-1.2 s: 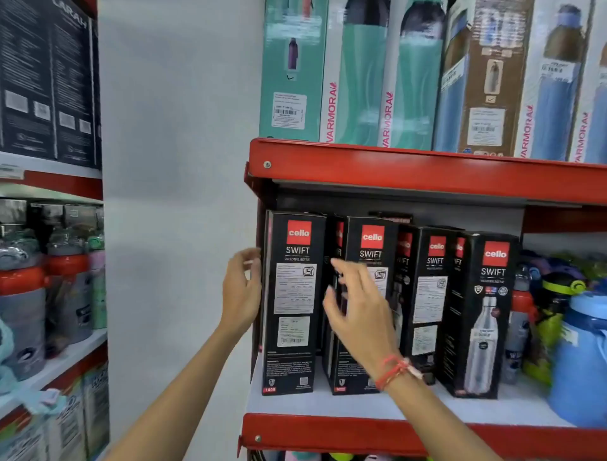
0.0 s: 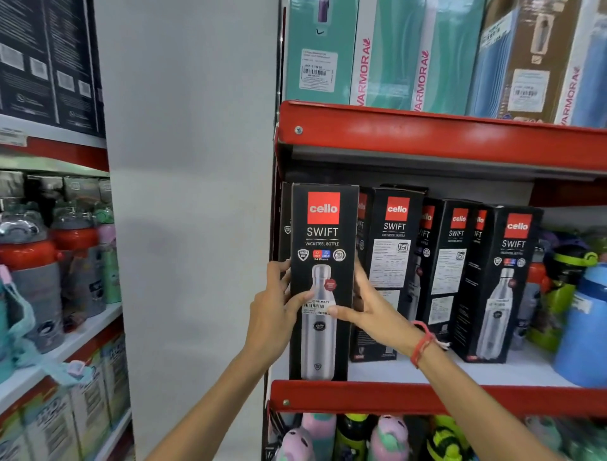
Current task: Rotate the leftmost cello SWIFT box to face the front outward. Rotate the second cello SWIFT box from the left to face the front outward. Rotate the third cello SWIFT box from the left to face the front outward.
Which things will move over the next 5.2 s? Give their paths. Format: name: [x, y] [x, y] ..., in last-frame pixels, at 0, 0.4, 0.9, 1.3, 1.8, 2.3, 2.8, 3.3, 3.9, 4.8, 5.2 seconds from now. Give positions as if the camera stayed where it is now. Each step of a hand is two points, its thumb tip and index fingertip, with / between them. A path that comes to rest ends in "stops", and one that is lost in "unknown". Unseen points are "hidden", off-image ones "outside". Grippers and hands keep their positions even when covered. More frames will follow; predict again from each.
black cello SWIFT bottle box: [385, 276] [385, 276] [394, 277] [389, 279] [397, 279] [413, 277] [396, 286] [392, 285] [403, 286] stops
black cello SWIFT bottle box: [446, 276] [446, 276] [446, 276] [446, 276] [446, 276] [446, 276] [446, 276] [446, 276] [446, 276] [462, 278] [449, 285]
left hand: [311, 288]/[295, 266] [310, 285]/[288, 256] [391, 287]/[380, 256] [408, 277]/[366, 268] [400, 283]/[361, 271] [423, 300]/[388, 246] [398, 305]/[372, 259] [392, 306]/[367, 262] [415, 295]/[419, 262] [477, 295]/[429, 272] [451, 308]/[429, 260]
right hand: [326, 309]/[346, 247] [369, 282]/[368, 262] [366, 293]/[409, 271] [393, 305]/[418, 268] [404, 314]/[418, 264] [440, 317]/[438, 250] [418, 321]/[416, 260] [413, 318]/[415, 261] [451, 280]/[452, 262] [475, 310]/[490, 254] [461, 312]/[472, 250]

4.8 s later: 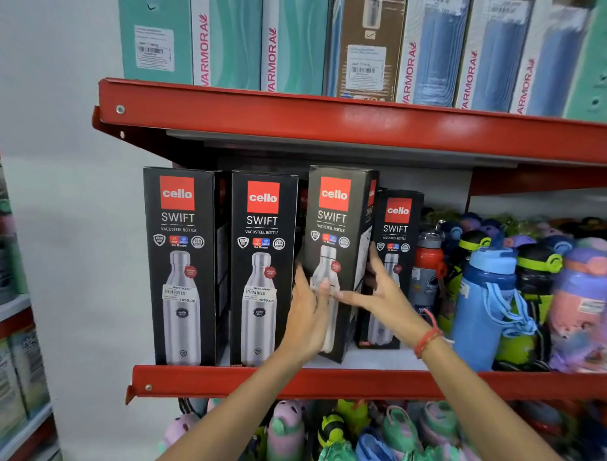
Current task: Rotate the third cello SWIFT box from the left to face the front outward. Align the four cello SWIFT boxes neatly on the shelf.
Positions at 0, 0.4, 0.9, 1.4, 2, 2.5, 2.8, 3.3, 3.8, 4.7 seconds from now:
black cello SWIFT bottle box: [337, 263] [328, 271] [332, 270] [331, 270] [331, 270] [331, 270] [331, 270] [331, 270] [332, 271] [334, 276]
left hand: [332, 280]/[300, 257] [322, 293]/[299, 245] [322, 292]/[310, 249] [148, 294]/[143, 260] [114, 312]/[134, 281] [226, 334]/[219, 293] [221, 322]/[224, 293] [234, 331]/[222, 296] [317, 305]/[302, 291] [344, 339]/[336, 297]
right hand: [334, 295]/[363, 239] [333, 297]/[350, 235] [340, 277]/[360, 231] [194, 307]/[211, 268] [162, 320]/[208, 279] [255, 314]/[282, 287] [253, 317]/[290, 280] [266, 324]/[291, 286] [345, 306]/[356, 291] [375, 315]/[368, 297]

